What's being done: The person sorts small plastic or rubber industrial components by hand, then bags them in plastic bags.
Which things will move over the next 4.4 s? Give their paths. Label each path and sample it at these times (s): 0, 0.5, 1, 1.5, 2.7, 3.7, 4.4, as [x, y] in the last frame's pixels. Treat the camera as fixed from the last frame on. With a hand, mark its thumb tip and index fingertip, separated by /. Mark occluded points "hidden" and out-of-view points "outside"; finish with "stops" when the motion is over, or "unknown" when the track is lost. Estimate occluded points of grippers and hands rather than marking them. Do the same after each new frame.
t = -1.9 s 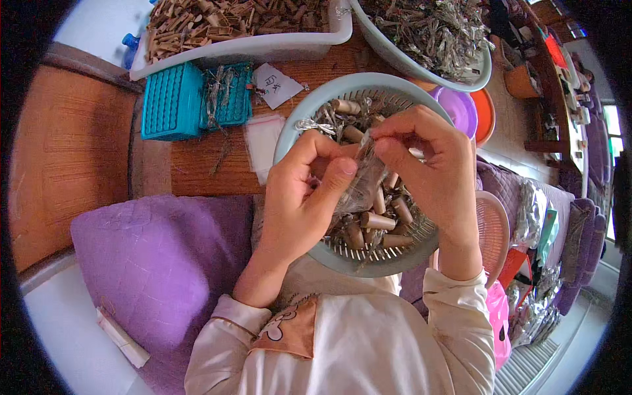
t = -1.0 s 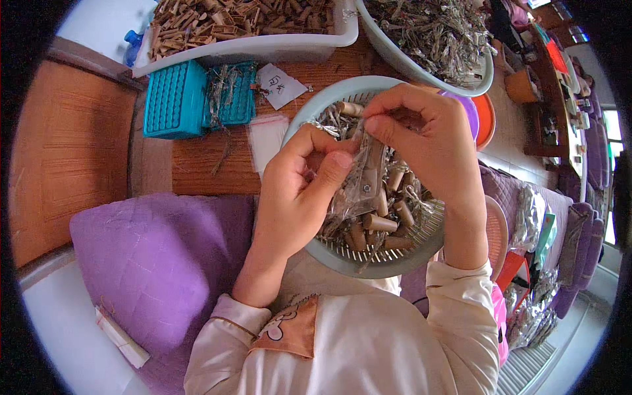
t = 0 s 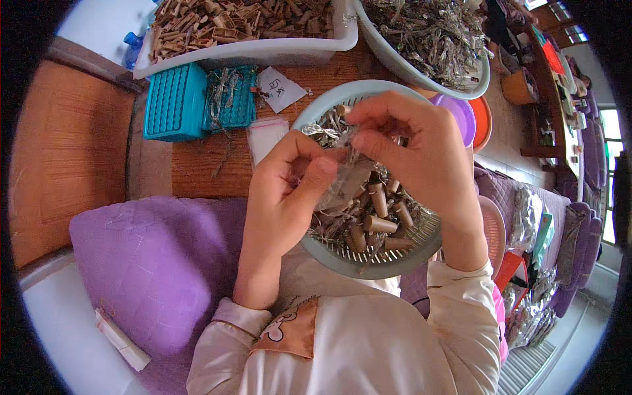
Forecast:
small clear plastic bag: [344, 183] [346, 171] [352, 193] [355, 201] [354, 185] [395, 191] [497, 228]
brown cylinder with silver cord: [351, 183] [346, 176] [344, 202] [345, 205] [350, 193] [402, 194] [498, 226]
left hand: [335, 160]/[330, 164] [324, 144]/[324, 152] [350, 157]/[342, 150] [356, 181]/[350, 164] [344, 146]/[338, 139] [320, 156]/[318, 147] [310, 156]/[310, 150]
right hand: [360, 138]/[359, 124] [345, 183]/[342, 141] [367, 189]/[365, 167] [375, 200]/[372, 179] [372, 179]/[355, 157] [420, 173]/[403, 161] [517, 192]/[510, 202]

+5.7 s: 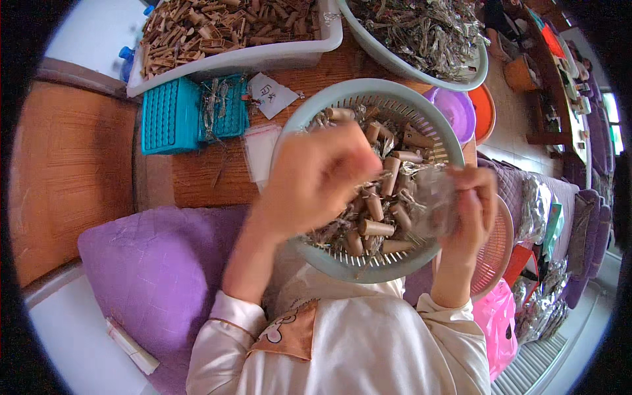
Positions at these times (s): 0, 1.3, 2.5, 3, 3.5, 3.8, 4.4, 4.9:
brown cylinder with silver cord: hidden [474, 152] [444, 151] [435, 148] [455, 175] [443, 156] [388, 186] [378, 179]
left hand: [375, 156]/[349, 158] [437, 106]/[444, 60] [384, 198]/[384, 195] [382, 197]/[376, 205] [392, 220]/[371, 215] [391, 221]/[366, 212] [392, 234]/[369, 211] [384, 237]/[367, 212]
right hand: [471, 197]/[465, 190] [473, 172]/[470, 145] [438, 194]/[455, 141] [425, 198]/[452, 134] [451, 242]/[471, 146] [451, 222]/[457, 140] [457, 225]/[411, 150] [435, 210]/[430, 183]

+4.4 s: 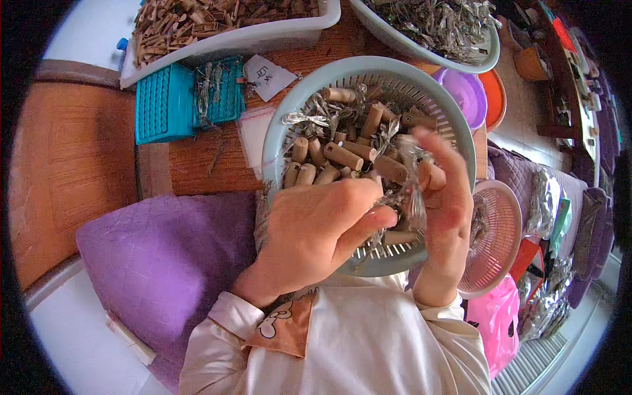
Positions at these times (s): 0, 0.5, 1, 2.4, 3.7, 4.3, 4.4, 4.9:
brown cylinder with silver cord: [393, 170] [383, 162] [388, 168] [424, 214] [450, 209] [430, 207] [427, 207] [412, 205]
left hand: [395, 224]/[371, 197] [387, 226]/[369, 199] [359, 223]/[331, 188] [376, 261]/[360, 228] [386, 256]/[381, 240] [396, 252]/[383, 209] [399, 232]/[374, 185] [360, 155]/[352, 143]
right hand: [469, 220]/[420, 133] [445, 200]/[440, 170] [363, 251]/[379, 238] [400, 225]/[411, 176] [422, 241]/[454, 182] [380, 216]/[378, 210] [380, 216]/[377, 216] [392, 183]/[383, 194]

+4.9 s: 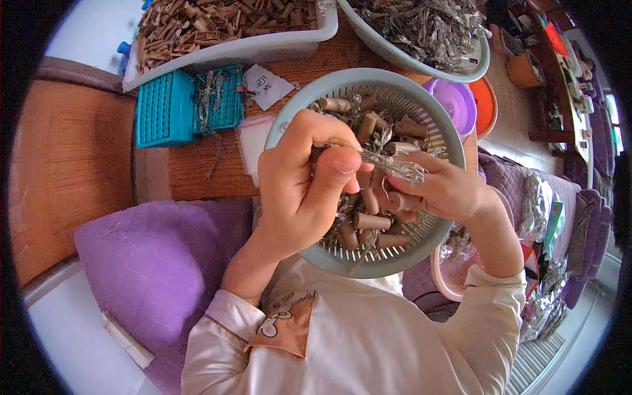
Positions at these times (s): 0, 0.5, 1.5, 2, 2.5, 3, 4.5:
brown cylinder with silver cord: [403, 201] [404, 184] [378, 171] [383, 175] [390, 175] [387, 192] [341, 186]
left hand: [356, 153]/[349, 145] [378, 163]/[367, 159] [387, 215]/[391, 196] [390, 242]/[400, 223] [371, 201]/[369, 185] [390, 207]/[386, 181] [356, 219]/[344, 188]
right hand: [385, 183]/[377, 194] [403, 151]/[385, 163] [403, 170]/[398, 169] [397, 153]/[379, 172] [436, 136]/[413, 165] [447, 165]/[415, 192] [423, 215]/[412, 222]

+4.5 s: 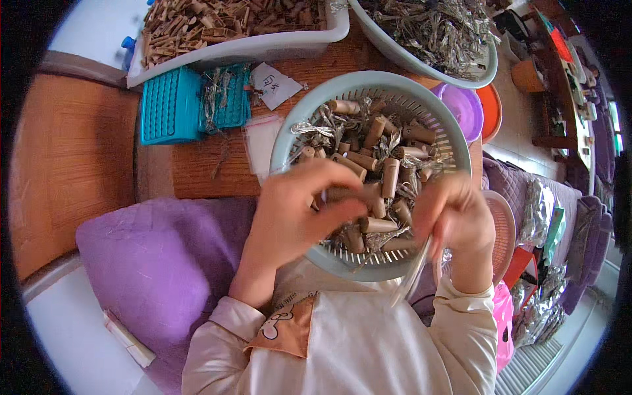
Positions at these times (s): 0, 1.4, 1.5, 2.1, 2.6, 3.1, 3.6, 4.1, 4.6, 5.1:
brown cylinder with silver cord: [354, 194] hidden hidden [428, 178] [428, 173] [431, 156] [338, 141] [355, 145] [358, 156] [356, 159]
small clear plastic bag: hidden hidden hidden [275, 141] [282, 144] [261, 149] [286, 146] [324, 170] [343, 157] [342, 160]
left hand: [367, 226]/[356, 195] [362, 201]/[365, 179] [364, 199]/[367, 175] [279, 161]/[260, 140] [271, 154]/[254, 138] [247, 154]/[239, 144] [280, 173]/[256, 139] [323, 193]/[302, 147] [360, 190]/[320, 130] [349, 188]/[322, 126]
right hand: [435, 226]/[423, 232] [382, 183]/[366, 163] [388, 181]/[371, 161] [447, 162]/[434, 154] [446, 159]/[434, 150] [447, 150]/[438, 145] [381, 127]/[370, 117] [387, 120]/[379, 116] [382, 135]/[383, 140] [388, 144]/[393, 137]

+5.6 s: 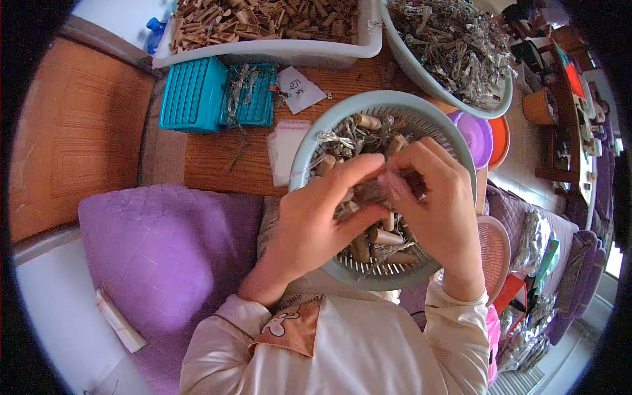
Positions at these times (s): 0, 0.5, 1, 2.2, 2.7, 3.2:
brown cylinder with silver cord: [373, 193] [375, 199] [375, 203] [398, 206] [397, 221] [459, 230]
small clear plastic bag: [369, 190] [371, 195] [372, 201] [393, 202] [402, 222] [457, 230]
left hand: [382, 213]/[372, 158] [373, 193]/[354, 135] [361, 193]/[350, 130] [346, 169]/[356, 159] [386, 190]/[391, 174] [338, 217]/[344, 209]
right hand: [392, 178]/[401, 170] [376, 207]/[379, 171] [385, 195]/[375, 159] [427, 189]/[412, 177] [440, 186]/[422, 195] [471, 216]/[485, 226]

